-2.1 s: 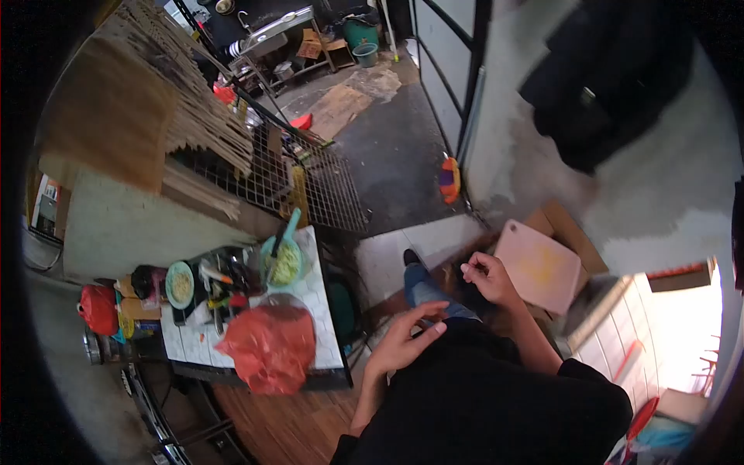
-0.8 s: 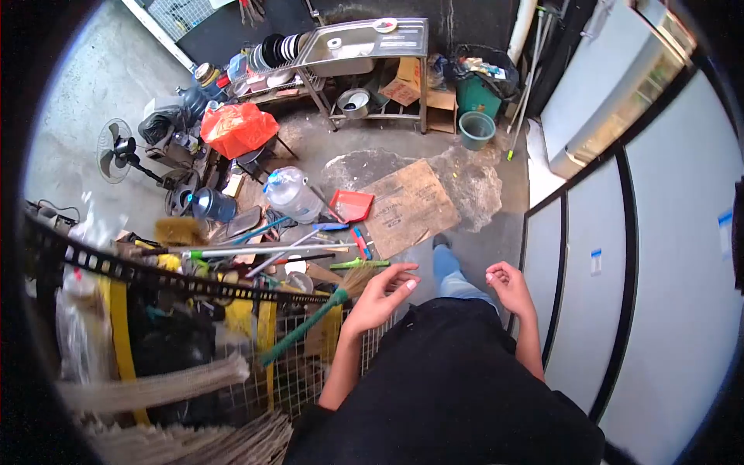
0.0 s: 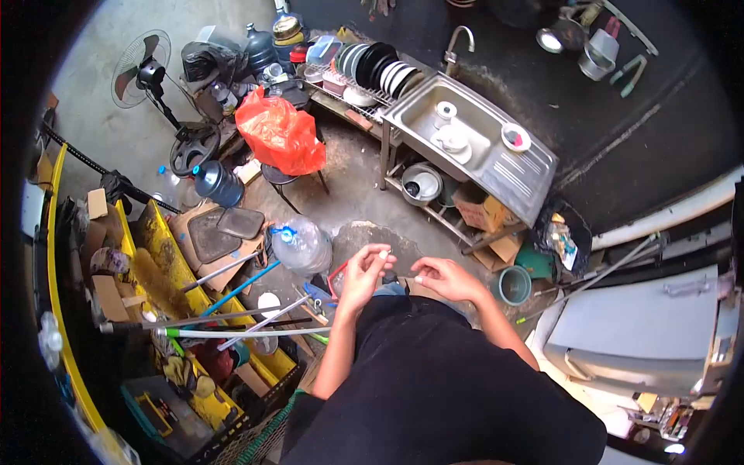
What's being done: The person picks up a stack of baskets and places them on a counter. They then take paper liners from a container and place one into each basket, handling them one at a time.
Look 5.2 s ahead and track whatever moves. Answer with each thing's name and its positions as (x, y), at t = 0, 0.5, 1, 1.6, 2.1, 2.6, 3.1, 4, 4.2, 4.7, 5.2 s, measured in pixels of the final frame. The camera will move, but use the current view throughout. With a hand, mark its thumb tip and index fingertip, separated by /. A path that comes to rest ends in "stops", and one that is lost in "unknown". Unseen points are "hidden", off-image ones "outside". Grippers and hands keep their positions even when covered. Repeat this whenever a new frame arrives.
stack of black and red oval baskets: (300, 53) (300, 53) (300, 53) (304, 53) (301, 50) (307, 18) (423, 51) (468, 309) (464, 347) outside outside
left hand: (383, 251)/(388, 248) (342, 111)/(347, 116) (291, 78)/(300, 80) (286, 64)/(294, 66) (286, 54)/(291, 55) (306, 15)/(300, 18) (394, 48)/(391, 42) (526, 280)/(547, 288) (503, 350)/(510, 363) outside outside
right hand: (417, 280)/(416, 271) (399, 143)/(400, 143) (333, 57)/(333, 54) (301, 46)/(301, 40) (297, 50)/(304, 41) (325, 12)/(321, 18) (426, 62)/(429, 66) (443, 331)/(464, 318) (428, 365)/(449, 355) outside outside

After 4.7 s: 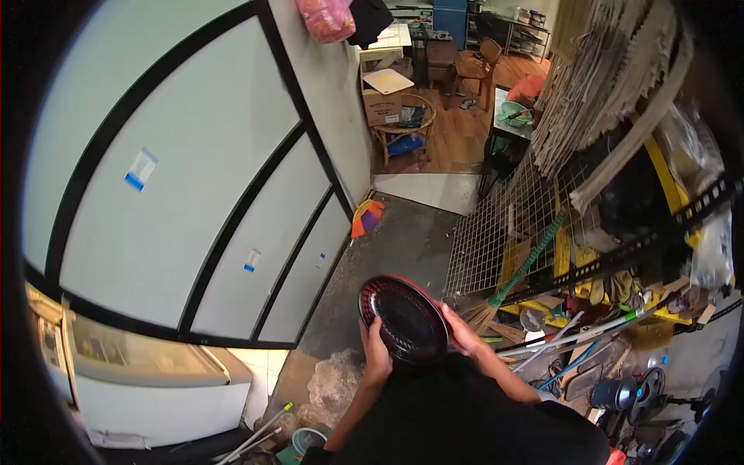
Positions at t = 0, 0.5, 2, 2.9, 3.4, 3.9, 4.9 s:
stack of black and red oval baskets: (403, 319) (381, 143) (453, 41) (405, 12) (381, 16) stops
left hand: (374, 318)/(373, 306) (362, 169)/(357, 182) (417, 43)/(418, 46) (393, 38)/(393, 42) (385, 30)/(384, 32) (383, 25)/(376, 29) (380, 40)/(381, 43)
right hand: (441, 305)/(427, 300) (402, 184)/(408, 175) (469, 54)/(467, 57) (412, 20)/(411, 23) (386, 23)/(386, 28) (384, 30)/(381, 30) (378, 18)/(377, 21)

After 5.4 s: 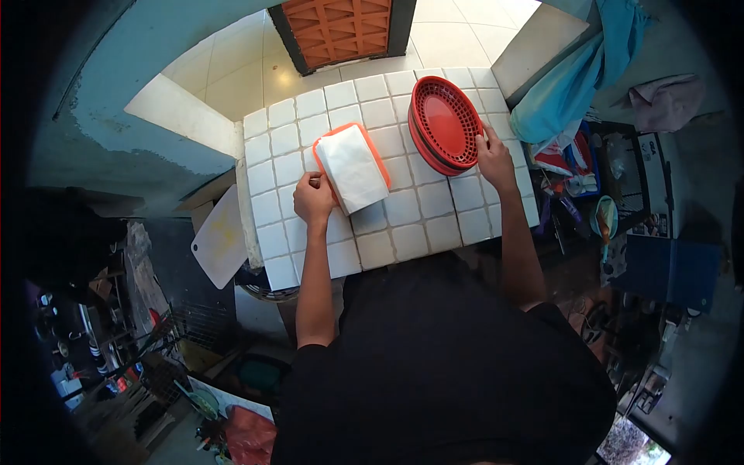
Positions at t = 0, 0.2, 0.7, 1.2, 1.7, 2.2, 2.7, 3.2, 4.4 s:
red oval plastic basket: (446, 122) (449, 124) (451, 132) (450, 124) (447, 103) (373, 165) stops
orange container of white paper liners: (351, 167) (340, 168) (304, 186) (299, 186) stops
left hand: (324, 174)/(320, 176) (311, 176)/(309, 177) (277, 193)/(276, 193) (270, 192)/(268, 191) (266, 193)/(264, 195) (304, 213)/(301, 211) (316, 226)/(309, 213) (311, 224)/(310, 216) (298, 216)/(294, 210)
right hand: (479, 135)/(482, 120) (481, 137)/(484, 121) (465, 142)/(473, 133) (432, 142)/(436, 143) (431, 136)/(432, 120) (348, 195)/(352, 184) (335, 220)/(333, 212) (335, 223)/(333, 215) (301, 205)/(306, 213)

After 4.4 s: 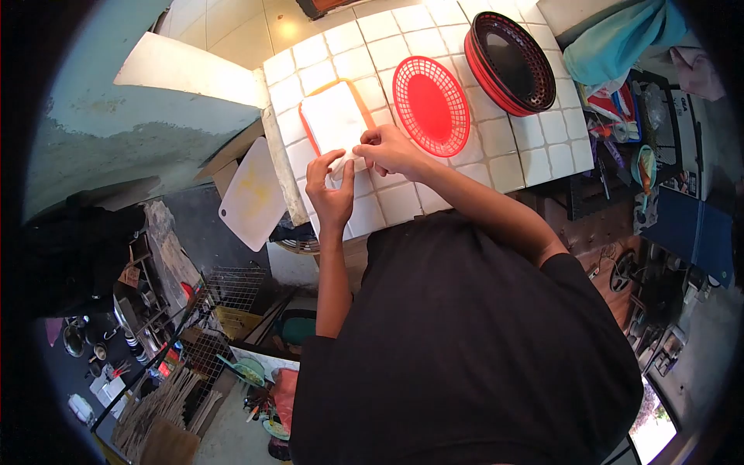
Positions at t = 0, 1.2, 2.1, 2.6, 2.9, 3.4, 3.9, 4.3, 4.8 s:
white paper liner: (337, 122) (338, 128) (339, 128) (337, 127) (334, 124) (346, 133) (360, 131) (380, 115) (421, 125)
left hand: (351, 162)/(346, 155) (334, 173)/(339, 175) (331, 164)/(333, 170) (321, 160)/(329, 161) (325, 155)/(334, 155) (332, 163)/(329, 169) (328, 166)/(334, 170) (328, 165)/(335, 170) (376, 126)/(450, 123)
right hand: (353, 149)/(359, 158) (367, 138)/(373, 149) unknown

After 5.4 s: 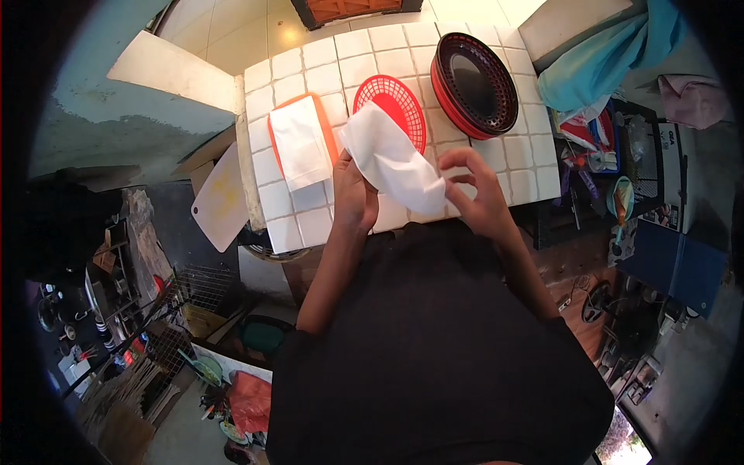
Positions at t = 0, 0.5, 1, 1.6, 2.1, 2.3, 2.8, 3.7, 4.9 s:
white paper liner: (389, 159) (394, 138) (390, 143) (395, 138) (388, 134) (385, 123) (385, 116) (391, 124) (390, 125)
left hand: (362, 144)/(368, 131) (350, 126)/(361, 119) (366, 121)/(367, 115) (390, 150)/(393, 143) (384, 146)/(374, 138) (380, 138)/(365, 127) (399, 148)/(393, 134) (384, 118)/(385, 98) (386, 123)/(381, 105)
right hand: (446, 183)/(443, 160) (471, 131)/(427, 119) (441, 180)/(424, 168) (404, 105)/(400, 107) (398, 100)/(400, 93) (392, 91)/(392, 85) (392, 94)/(392, 84) (412, 169)/(417, 162) (422, 144)/(425, 140)

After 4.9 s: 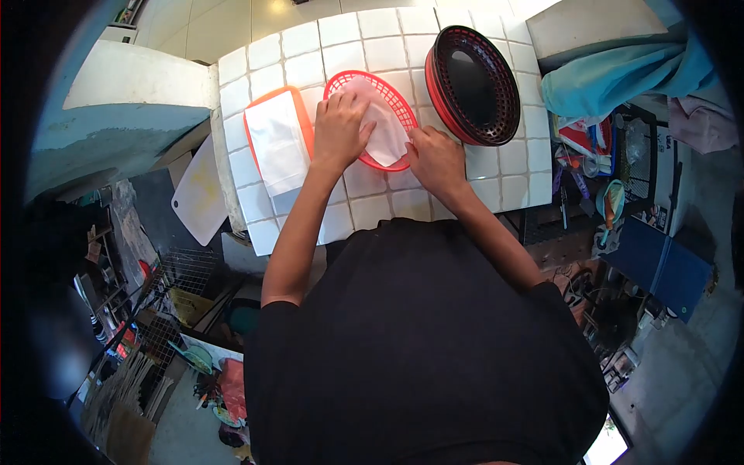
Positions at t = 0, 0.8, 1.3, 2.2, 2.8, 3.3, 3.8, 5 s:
red oval plastic basket: (371, 120) (369, 124) (374, 125) (374, 134) (408, 119) (539, 100) (533, 114) (532, 115)
white paper liner: (377, 124) (376, 128) (381, 129) (379, 137) (405, 119) (530, 99) (529, 113) (529, 114)
left hand: (372, 122)/(367, 102) (376, 130)/(365, 105) (386, 132)/(373, 104) (357, 117)/(346, 96) (360, 78)/(354, 69) (497, 6)/(479, 7) (440, 52)/(433, 31) (426, 43)/(415, 37)
right hand: (410, 147)/(414, 143) (413, 136)/(415, 132) (408, 158)/(412, 160) (417, 156)/(417, 146) (456, 169)/(455, 153) (550, 165)/(559, 146) (538, 160)/(544, 150) (498, 130)/(502, 130)

